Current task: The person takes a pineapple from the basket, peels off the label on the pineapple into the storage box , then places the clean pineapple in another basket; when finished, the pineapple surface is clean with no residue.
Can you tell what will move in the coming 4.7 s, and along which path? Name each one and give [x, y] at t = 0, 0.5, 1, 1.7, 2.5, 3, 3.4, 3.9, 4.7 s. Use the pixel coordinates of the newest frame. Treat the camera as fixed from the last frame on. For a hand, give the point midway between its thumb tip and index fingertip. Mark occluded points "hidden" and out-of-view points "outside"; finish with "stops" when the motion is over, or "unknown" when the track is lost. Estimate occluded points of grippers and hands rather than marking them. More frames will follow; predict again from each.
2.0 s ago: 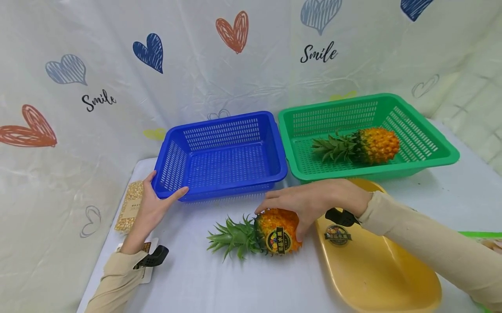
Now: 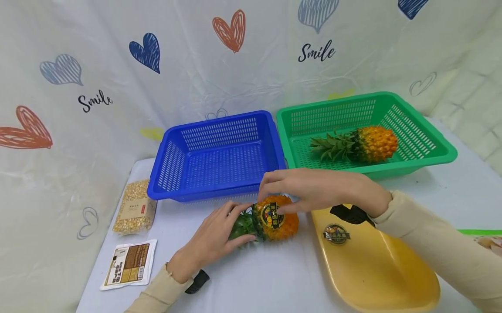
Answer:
round black and gold label: [272, 216] [272, 214] [271, 214] [270, 214] [271, 222] [300, 214] [339, 210] [355, 218] [361, 225]
right hand: [275, 211] [273, 219] [274, 220] [272, 220] [277, 226] [306, 221] [341, 213] [360, 220] [364, 218]

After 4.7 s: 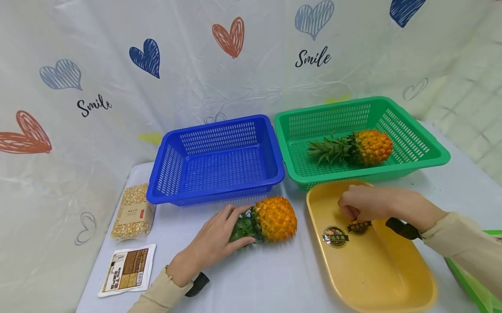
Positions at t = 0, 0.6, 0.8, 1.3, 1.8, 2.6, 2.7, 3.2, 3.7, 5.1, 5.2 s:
pineapple with green crown: [266, 220] [266, 221] [266, 220] [266, 220] [266, 220] [265, 223] [265, 222] [266, 230] [266, 231] [308, 193] [320, 178]
left hand: [259, 223] [259, 224] [259, 223] [259, 223] [259, 222] [259, 226] [259, 227] [259, 230] [260, 230] [229, 202] [235, 202]

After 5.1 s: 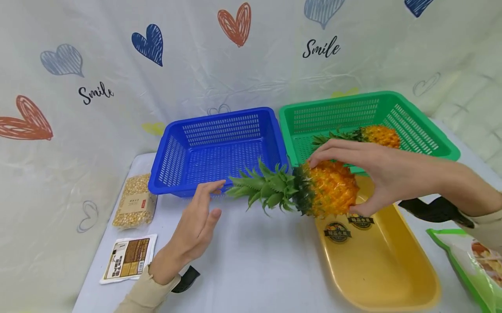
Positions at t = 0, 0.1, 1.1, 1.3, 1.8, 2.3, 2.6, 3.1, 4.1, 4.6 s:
pineapple with green crown: [312, 188] [325, 173] [359, 136] [354, 128] [350, 125] [352, 133] [344, 143] [346, 145] [345, 142] [359, 145]
left hand: [231, 195] [238, 195] [320, 183] [322, 177] [316, 162] stops
right hand: [336, 191] [351, 175] [382, 136] [374, 131] [369, 130] [369, 137] [362, 147] [367, 147] [365, 144] [381, 147]

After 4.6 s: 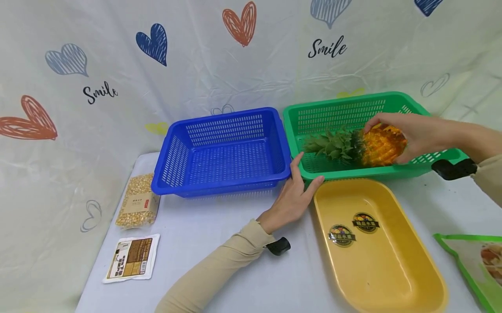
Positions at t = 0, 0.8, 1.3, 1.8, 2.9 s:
pineapple with green crown: [366, 148] [359, 149] [355, 152] stops
right hand: [387, 149] [379, 148] [386, 131] [395, 131] [394, 119]

